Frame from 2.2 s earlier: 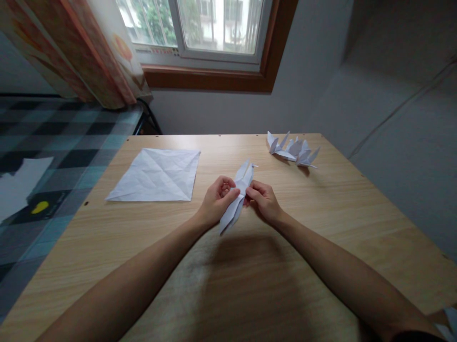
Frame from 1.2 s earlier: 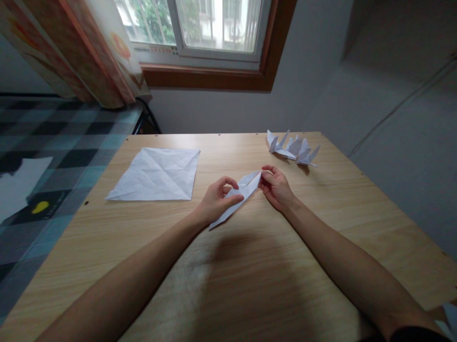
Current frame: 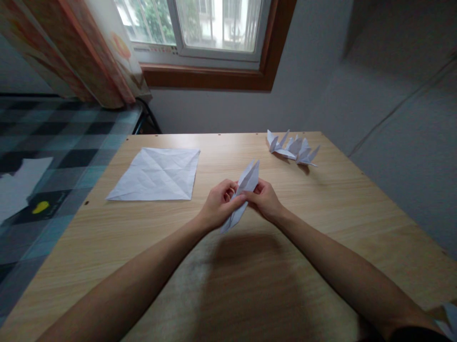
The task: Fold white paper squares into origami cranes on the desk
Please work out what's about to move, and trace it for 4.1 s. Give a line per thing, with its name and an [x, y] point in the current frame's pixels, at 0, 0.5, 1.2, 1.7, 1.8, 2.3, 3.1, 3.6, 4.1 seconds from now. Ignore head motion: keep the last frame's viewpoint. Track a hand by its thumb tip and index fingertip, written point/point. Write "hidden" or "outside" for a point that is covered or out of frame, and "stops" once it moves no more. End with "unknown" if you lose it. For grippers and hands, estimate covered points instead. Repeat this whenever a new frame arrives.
white origami paper (crane / creased square): [241, 194] [243, 193] [246, 197] [238, 189] [234, 185] [230, 184] [235, 187] stops
left hand: [247, 197]/[239, 196] [245, 191]/[241, 196] [234, 195]/[237, 201] [241, 190]/[228, 189] [237, 187]/[223, 187] [234, 185]/[220, 180] [231, 187]/[229, 179] [237, 190]/[223, 184] [236, 193]/[228, 176]
right hand: [239, 194]/[239, 184] [242, 191]/[246, 185] [241, 198]/[249, 201] [235, 205]/[246, 176] [234, 205]/[246, 178] [238, 197]/[239, 194] [243, 193]/[242, 189] [243, 189]/[246, 184] [239, 193]/[246, 189]

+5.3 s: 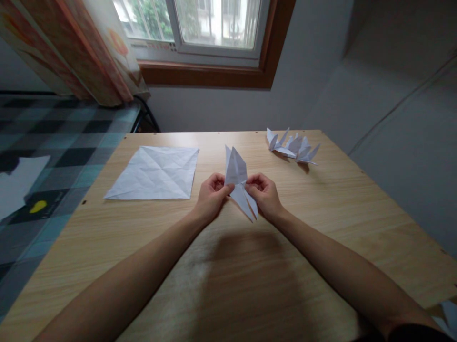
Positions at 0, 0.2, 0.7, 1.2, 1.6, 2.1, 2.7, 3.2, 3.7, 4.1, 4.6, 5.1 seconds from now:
white origami paper (crane / creased square): [239, 184] [239, 185] [236, 182] [237, 184] [236, 184] [238, 186] [233, 187] [246, 210] [238, 202] [236, 193] [237, 197] [238, 184]
left hand: [236, 187]/[227, 184] [240, 190]/[230, 186] [240, 190]/[232, 185] [242, 193]/[241, 193] [240, 192]/[241, 191] [240, 192]/[239, 191] [235, 182]/[232, 180] [248, 201]/[246, 204] [238, 185]/[229, 170] [230, 185]/[225, 180] [234, 183]/[232, 184] [236, 189]/[224, 164]
right hand: [242, 186]/[248, 184] [239, 190]/[250, 178] [243, 192]/[243, 188] [245, 188]/[244, 189] [246, 189]/[240, 185] [248, 179]/[248, 182] [238, 197]/[245, 188] [248, 179]/[250, 184] [239, 193]/[243, 182] [236, 200]/[240, 183] [242, 188]/[239, 187] [244, 185]/[248, 181]

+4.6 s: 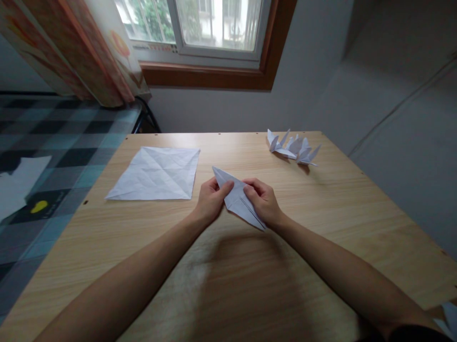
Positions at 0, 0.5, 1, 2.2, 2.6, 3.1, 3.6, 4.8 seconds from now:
white origami paper (crane / creased square): [238, 198] [239, 184] [241, 191] [245, 188] [243, 194] [243, 198] [242, 198] [242, 187]
left hand: [235, 183]/[233, 184] [237, 190]/[225, 165] [227, 192]/[234, 197] [243, 204]/[243, 191] [229, 192]/[237, 182] [234, 195]/[240, 193] [243, 208]/[242, 191] [245, 202]/[243, 179]
right hand: [243, 188]/[240, 187] [245, 186]/[249, 181] [254, 190]/[250, 196] [257, 199]/[256, 198] [253, 188]/[262, 196] [254, 197]/[242, 193] [247, 204]/[240, 192] [247, 183]/[252, 191]

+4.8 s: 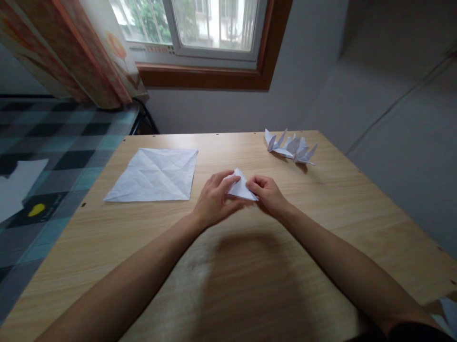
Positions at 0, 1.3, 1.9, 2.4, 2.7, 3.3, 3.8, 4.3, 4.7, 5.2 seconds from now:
white origami paper (crane / creased square): [240, 187] [227, 184] [239, 188] [239, 192] [243, 194] [244, 204] [246, 208] [251, 196] [254, 173] [160, 168]
left hand: [244, 202]/[241, 179] [214, 183]/[208, 167] [217, 188]/[212, 163] [207, 176]/[199, 167] [216, 185]/[220, 164] [244, 209]/[240, 182] [242, 215]/[240, 184] [234, 202]/[247, 196] [215, 169]/[211, 181] [137, 163]/[125, 160]
right hand: [245, 183]/[251, 191] [242, 189]/[246, 182] [255, 179]/[256, 180] [266, 179]/[271, 184] [271, 180]/[269, 174] [242, 210]/[239, 183] [271, 249]/[260, 217] [287, 205]/[279, 202] [306, 156]/[306, 156] [309, 166]/[311, 165]

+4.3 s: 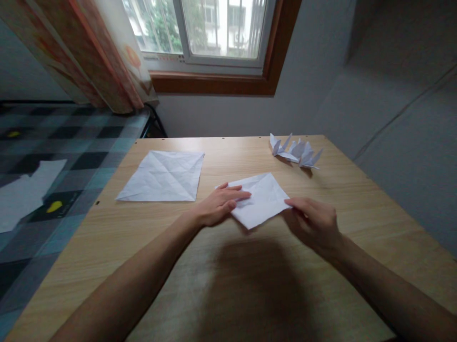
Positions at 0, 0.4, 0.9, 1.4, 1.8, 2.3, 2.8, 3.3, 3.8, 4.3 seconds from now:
white origami paper (crane / creased square): [256, 199] [259, 176] [168, 170] stops
white origami crane: [309, 160] [309, 160] [309, 160] [309, 160] [308, 165] [296, 168] [246, 184] [249, 186] [251, 185] [247, 180]
left hand: [239, 204]/[251, 198] [220, 172]/[217, 183] [147, 165]/[136, 161] [197, 177]/[190, 163] [189, 175]/[189, 166] [238, 184]/[235, 168] [244, 192]/[242, 189] [244, 196]/[235, 180] [249, 203]/[242, 196] [243, 194]/[235, 189]
right hand: [290, 209]/[283, 205] [310, 160]/[310, 160] [313, 170]/[315, 169] unknown

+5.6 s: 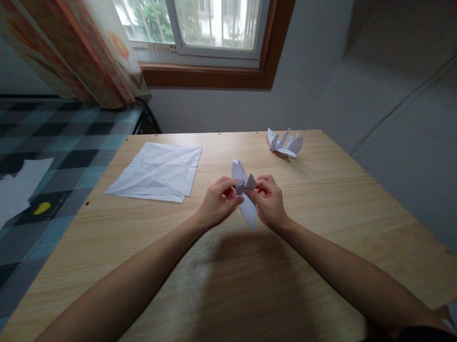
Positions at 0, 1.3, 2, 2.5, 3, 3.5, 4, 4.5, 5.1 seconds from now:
white origami crane: [244, 190] [215, 176] [244, 191] [245, 193] [246, 195] [247, 195] [245, 194] [246, 195] [246, 190]
left hand: [242, 199]/[243, 189] [223, 173]/[216, 180] [237, 190]/[237, 181] [246, 201]/[241, 188] [247, 202]/[240, 200] [246, 203]/[241, 196] [238, 197]/[239, 198] [244, 195]/[239, 191] [250, 204]/[243, 195]
right hand: [245, 190]/[248, 190] [238, 201]/[233, 198] [245, 189]/[245, 189] [244, 196]/[240, 193] [245, 199]/[243, 196] [247, 200]/[244, 197] [247, 200]/[244, 197] [242, 197]/[241, 193] [243, 195]/[242, 191]

